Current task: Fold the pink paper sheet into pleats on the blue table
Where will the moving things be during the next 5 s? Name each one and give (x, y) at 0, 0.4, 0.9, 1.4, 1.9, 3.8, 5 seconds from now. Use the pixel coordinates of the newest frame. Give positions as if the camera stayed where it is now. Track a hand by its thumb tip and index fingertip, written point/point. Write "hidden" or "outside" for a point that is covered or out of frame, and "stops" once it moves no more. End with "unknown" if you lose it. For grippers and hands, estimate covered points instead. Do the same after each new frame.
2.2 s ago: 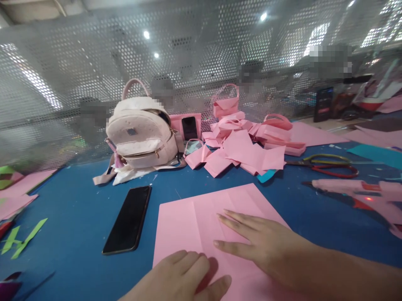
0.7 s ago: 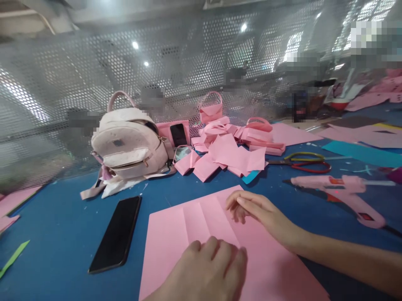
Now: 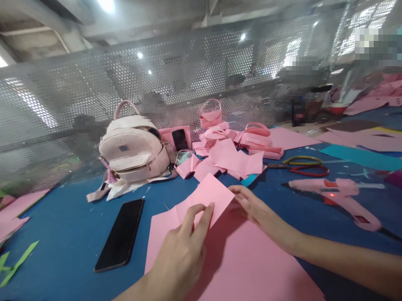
creased pink paper sheet: (202, 205) (218, 214) (220, 237) (217, 237) (219, 240) (218, 234) (218, 234)
left hand: (190, 241)/(212, 207) (241, 263)/(261, 232) (194, 210)/(193, 219) (194, 209)/(189, 221) (198, 213)/(183, 231) (195, 213)/(178, 230) (199, 223)/(181, 236)
right hand: (238, 197)/(227, 194) (235, 203)/(226, 201) (228, 222)/(223, 213) (226, 219)/(226, 214) (227, 217)/(224, 209) (229, 200)/(254, 213) (231, 199)/(241, 222)

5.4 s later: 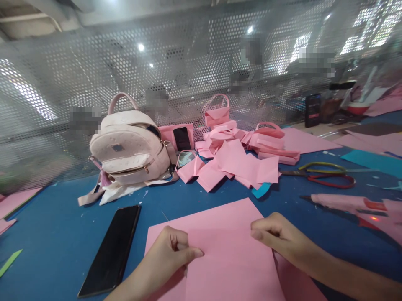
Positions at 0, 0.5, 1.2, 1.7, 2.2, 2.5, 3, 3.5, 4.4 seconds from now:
creased pink paper sheet: (231, 266) (230, 264) (227, 259) (232, 258) (228, 251) (221, 241) (215, 232) (201, 223) (214, 261)
left hand: (206, 248)/(182, 265) (205, 245)/(181, 261) (199, 231)/(177, 253) (202, 236)/(179, 253) (195, 227)/(185, 246) (187, 219)/(178, 237) (177, 209)/(176, 220) (168, 202)/(166, 213) (187, 240)/(168, 251)
right hand: (246, 229)/(277, 237) (246, 222)/(272, 247) (245, 232)/(278, 242) (245, 223)/(275, 233) (246, 225)/(275, 236) (246, 229)/(277, 239) (245, 227)/(275, 242) (244, 229)/(270, 262) (252, 224)/(240, 210)

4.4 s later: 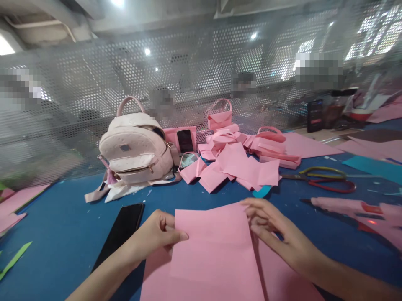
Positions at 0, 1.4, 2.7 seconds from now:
creased pink paper sheet: (215, 255) (208, 246) (203, 234)
left hand: (190, 235)/(171, 245) (196, 285)/outside (179, 254)/(174, 271)
right hand: (252, 222)/(241, 209) (250, 252)/(258, 259) (227, 239)/(242, 249)

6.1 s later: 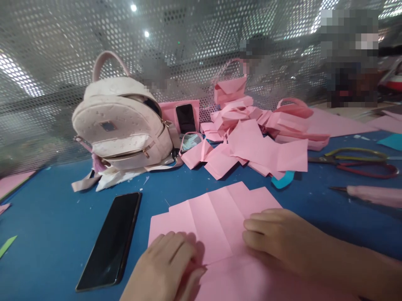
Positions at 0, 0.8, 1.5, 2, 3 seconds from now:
left hand: (200, 261)/(197, 265) (192, 259)/(196, 274) (193, 260)/(196, 274) (194, 259)/(196, 273) (195, 263)/(191, 281)
right hand: (255, 242)/(258, 253) (252, 242)/(269, 251) (253, 244)/(272, 254) (251, 245)/(271, 252) (250, 244)/(268, 251)

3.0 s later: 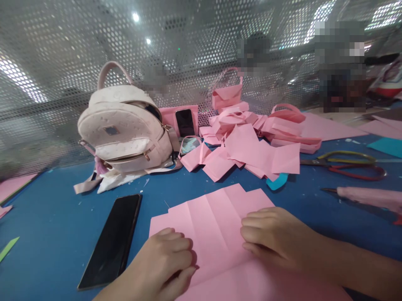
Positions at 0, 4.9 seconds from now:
creased pink paper sheet: (214, 232) (225, 231)
left hand: (193, 260)/(189, 277) (200, 261)/(198, 277)
right hand: (244, 242)/(261, 249) (316, 246)/(279, 227)

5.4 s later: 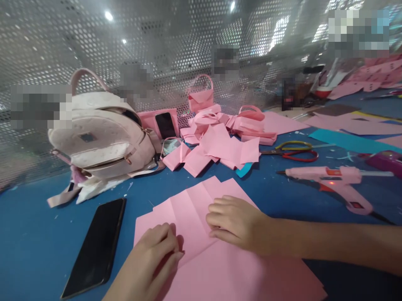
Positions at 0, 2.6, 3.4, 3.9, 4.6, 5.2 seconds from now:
creased pink paper sheet: (198, 219) (194, 224) (190, 245) (205, 250) (193, 237) (200, 225)
left hand: (177, 248)/(179, 263) (151, 285)/(166, 272) (221, 293)/(206, 296) (203, 187)/(195, 166) (174, 158)/(173, 168) (147, 215)/(146, 202)
right hand: (208, 235)/(221, 234) (224, 232)/(230, 224) (219, 220)/(226, 230) (224, 249)/(246, 256) (225, 229)/(249, 233) (229, 184)/(226, 180)

